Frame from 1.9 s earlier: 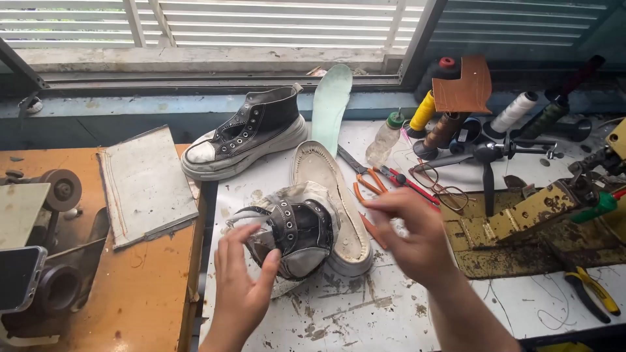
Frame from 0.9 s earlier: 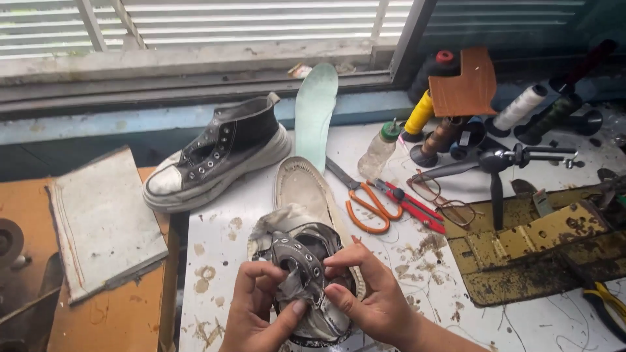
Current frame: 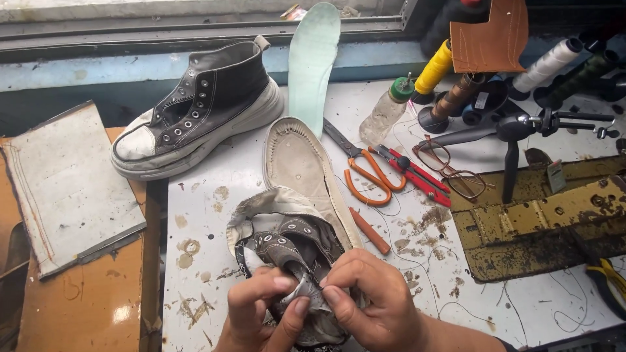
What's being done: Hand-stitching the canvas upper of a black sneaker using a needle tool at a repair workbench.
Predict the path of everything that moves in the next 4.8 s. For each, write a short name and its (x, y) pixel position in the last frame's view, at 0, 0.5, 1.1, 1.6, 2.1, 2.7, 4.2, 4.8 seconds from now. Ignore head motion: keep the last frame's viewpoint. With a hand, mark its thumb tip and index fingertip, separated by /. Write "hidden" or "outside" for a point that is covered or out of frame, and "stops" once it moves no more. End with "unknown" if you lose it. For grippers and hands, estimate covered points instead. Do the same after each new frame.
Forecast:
black canvas sneaker upper: (289, 262) (288, 253) (286, 249) (285, 253) (284, 254) (284, 256) (301, 269) (296, 263)
orange-handled needle tool: (370, 231) (361, 219) (349, 257) (332, 289) (329, 286) (327, 290) (364, 290) (349, 292)
left hand: (303, 306)/(283, 288) (287, 288)/(252, 240) (283, 287)/(229, 253) (286, 291)/(230, 262) (290, 293)/(242, 251) (287, 296)/(256, 251) (317, 321)/(306, 270) (318, 315)/(304, 274)
right hand: (331, 290)/(329, 291) (363, 229)/(375, 222) (371, 278)/(358, 253) (343, 302)/(344, 277) (344, 297)/(339, 283) (340, 303)/(338, 288) (345, 314)/(346, 293) (338, 298)/(342, 302)

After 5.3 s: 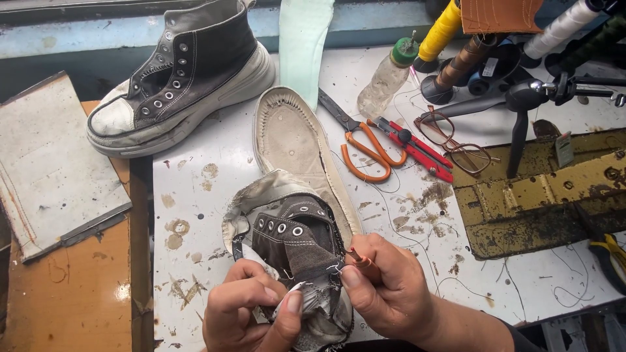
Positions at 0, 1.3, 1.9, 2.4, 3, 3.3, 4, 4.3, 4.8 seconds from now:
black canvas sneaker upper: (291, 256) (299, 254) (302, 259) (312, 252) (306, 252) (300, 251) (290, 255) stops
orange-handled needle tool: (364, 265) (381, 244) (366, 239) (411, 221) (402, 236) (384, 276) (355, 301) (359, 303) (357, 308)
left hand: (294, 292)/(270, 300) (294, 294)/(228, 269) (298, 318)/(262, 304) (311, 300)/(302, 271) (307, 303)/(308, 275) (328, 303)/(321, 278) (288, 307)/(283, 258) (294, 310)/(295, 267) (306, 326)/(311, 279)
right hand: (350, 272)/(358, 277) (341, 271)/(375, 266) (330, 278)/(360, 260) (367, 250)/(392, 246) (360, 253)/(394, 260) (327, 316)/(372, 286) (352, 309)/(331, 302) (352, 306)/(331, 303) (343, 311)/(333, 316)

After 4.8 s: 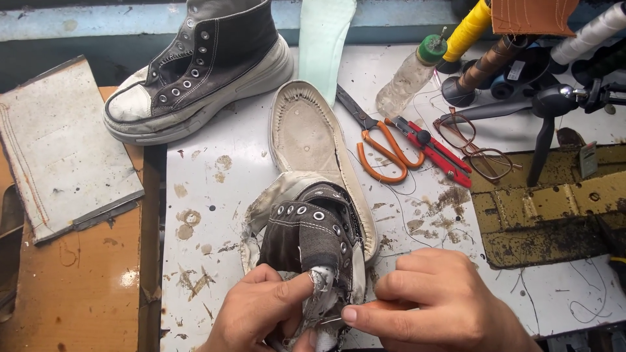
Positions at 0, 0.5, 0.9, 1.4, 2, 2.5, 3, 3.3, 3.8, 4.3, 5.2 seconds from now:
black canvas sneaker upper: (305, 252) (302, 250) (303, 252) (304, 254) (312, 256) (315, 257) (316, 254) (317, 256) (311, 250) (304, 227) (305, 226)
orange-handled needle tool: (372, 308) (371, 306) (350, 309) (326, 309) (392, 267) (380, 283) (394, 250) (398, 241) (361, 162) (361, 170) (363, 168)
left hand: (317, 322)/(324, 275) (310, 311)/(315, 273) (310, 312)/(305, 263) (309, 323)/(305, 253) (342, 319)/(342, 260) (333, 314)/(322, 281) (348, 321)/(327, 292) (342, 318)/(340, 282) (318, 292)/(288, 279) (276, 227)/(289, 217) (271, 219)/(294, 204)
right hand: (358, 310)/(347, 314) (363, 316)/(340, 305) (357, 317)/(335, 303) (335, 318)/(326, 299) (387, 316)/(390, 250) (355, 279)/(388, 276) (360, 262)/(390, 245) (388, 255)/(390, 232) (355, 169)/(361, 187) (348, 176)/(362, 189) (349, 176)/(362, 188)

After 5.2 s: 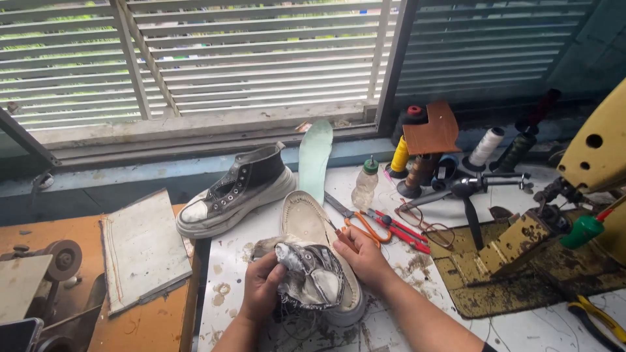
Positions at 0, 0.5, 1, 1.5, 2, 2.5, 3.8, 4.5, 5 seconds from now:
left hand: (283, 266)/(298, 262) (284, 267)/(296, 270) (283, 267)/(299, 263) (284, 267)/(297, 270) (282, 267)/(297, 264) (282, 266)/(295, 270) (282, 267)/(295, 267) (281, 268)/(294, 269) (280, 269)/(285, 279)
right hand: (334, 243)/(343, 250) (335, 245)/(342, 250) (335, 245)/(341, 250) (333, 249)/(340, 253) (335, 250)/(332, 235) stops

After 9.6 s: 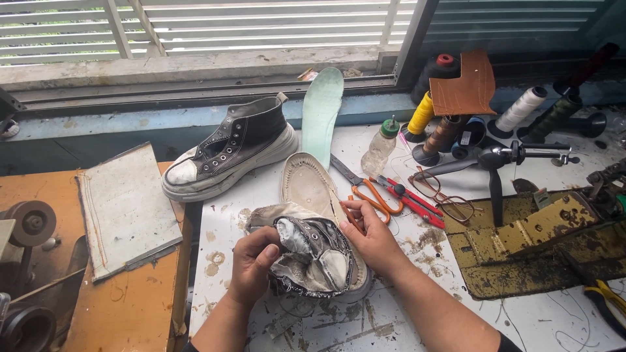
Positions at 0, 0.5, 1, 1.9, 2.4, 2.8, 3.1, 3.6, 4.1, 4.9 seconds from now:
orange-handled needle tool: (349, 216) (350, 217) (351, 216) (350, 216) (349, 217) (349, 217) (350, 217) (364, 238) (354, 254) (348, 259)
left hand: (274, 246)/(278, 255) (276, 248)/(280, 256) (275, 247)/(280, 255) (275, 245)/(279, 255) (276, 246)/(281, 255) (278, 248)/(279, 258) (301, 269)/(281, 272) (279, 251)/(280, 257) (279, 258)/(281, 251) (287, 275)/(281, 258)
right hand: (342, 224)/(340, 207) (342, 224)/(341, 206) (341, 223)/(340, 206) (341, 223)/(340, 206) (341, 224)/(340, 206) (341, 224)/(340, 205) (341, 224)/(339, 206) (349, 240)/(342, 234) (345, 256)/(337, 241) (337, 260)/(330, 246)

